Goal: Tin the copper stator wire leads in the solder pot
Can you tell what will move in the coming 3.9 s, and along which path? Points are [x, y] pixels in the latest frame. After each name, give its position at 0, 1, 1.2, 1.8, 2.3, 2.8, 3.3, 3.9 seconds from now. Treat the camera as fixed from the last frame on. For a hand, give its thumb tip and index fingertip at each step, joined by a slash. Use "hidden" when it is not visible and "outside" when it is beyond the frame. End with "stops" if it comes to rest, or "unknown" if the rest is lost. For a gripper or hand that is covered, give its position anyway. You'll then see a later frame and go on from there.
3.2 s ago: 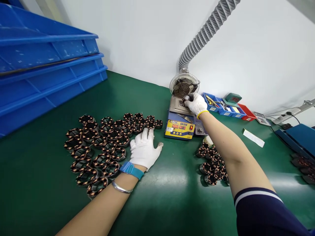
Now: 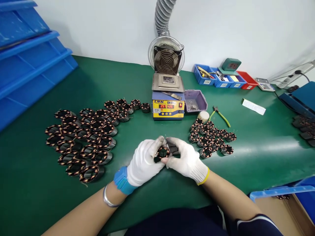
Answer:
copper-wound stator: [163, 153] [166, 147] [167, 148] [171, 145] [174, 140] [172, 142] [174, 141] [181, 111]
left hand: [165, 156]/[163, 137] [166, 151]/[166, 135] [162, 152]/[165, 150] [152, 143]/[151, 149] [168, 157]/[167, 160] [159, 145]/[157, 151] [159, 148]/[157, 156] [161, 144]/[160, 154]
right hand: [163, 160]/[167, 139] [167, 151]/[169, 137] [170, 151]/[172, 137] [173, 145]/[173, 136] [178, 139]/[175, 133] [173, 145]/[176, 134] [175, 147]/[178, 133] [181, 115]/[183, 103]

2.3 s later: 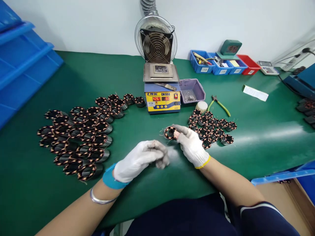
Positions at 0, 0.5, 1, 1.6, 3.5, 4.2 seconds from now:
copper-wound stator: [171, 133] [169, 135] [171, 134] [175, 101] [141, 126] [167, 37]
left hand: [164, 151]/[164, 153] [153, 139]/[152, 145] [153, 142]/[152, 151] [156, 138]/[156, 148] [143, 134]/[138, 118] [140, 120]/[122, 106]
right hand: [174, 131]/[172, 126] [169, 138]/[172, 127] [171, 140]/[174, 126] [175, 106]/[176, 92] [135, 119]/[145, 127] [172, 55]/[166, 38]

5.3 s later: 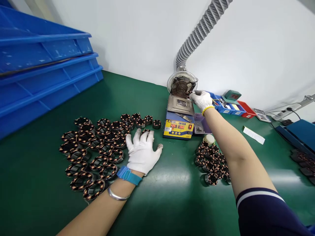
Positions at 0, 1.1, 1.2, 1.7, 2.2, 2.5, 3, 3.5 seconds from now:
copper-wound stator: [193, 96] [188, 97] [190, 95] [189, 98] [194, 129] [198, 182] hidden hidden
copper-wound stator: [146, 134] [148, 134] [148, 134] [149, 135] [151, 136] [155, 139] [155, 142] [158, 143]
left hand: [160, 144]/[153, 132] [161, 144]/[155, 133] [161, 144]/[155, 133] [161, 144]/[156, 134] [164, 148]/[158, 136] [166, 151]/[160, 140] [166, 154]/[158, 143] [168, 155]/[160, 144]
right hand: [190, 94]/[192, 94] [187, 100]/[189, 94] [188, 99]/[190, 92] [188, 100]/[190, 94] [196, 129]/[189, 125] [203, 177]/[201, 176] [215, 197]/[229, 170] [207, 187]/[219, 163]

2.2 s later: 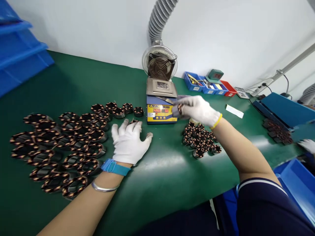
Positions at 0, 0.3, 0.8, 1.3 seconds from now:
copper-wound stator: [178, 109] [187, 158] hidden hidden
copper-wound stator: [134, 124] [139, 126] [140, 129] [143, 130]
left hand: [151, 134]/[143, 123] [153, 136]/[145, 127] [154, 139]/[144, 130] [156, 140]/[146, 131]
right hand: [179, 109]/[172, 107] [191, 153]/[190, 153] [204, 168]/[215, 144] [196, 161]/[206, 140]

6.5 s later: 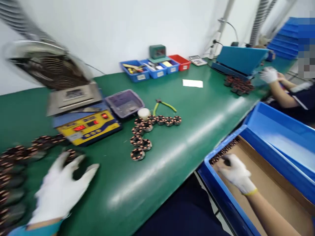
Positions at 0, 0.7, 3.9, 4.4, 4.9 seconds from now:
bunch of copper-wound stators: [140, 147] [134, 143] [220, 161] [220, 161] hidden
right hand: [218, 165]/[220, 157] [126, 164]/[129, 136] [220, 172]/[220, 171] unknown

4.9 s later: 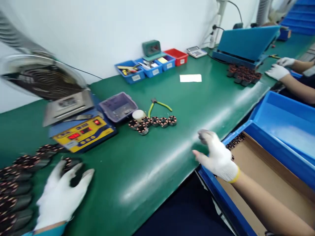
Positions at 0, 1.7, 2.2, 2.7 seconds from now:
bunch of copper-wound stators: [163, 121] [179, 129] [238, 148] hidden
right hand: [195, 150]/[198, 132] [177, 136]/[183, 133] [236, 157]/[239, 155] [197, 139]/[199, 130]

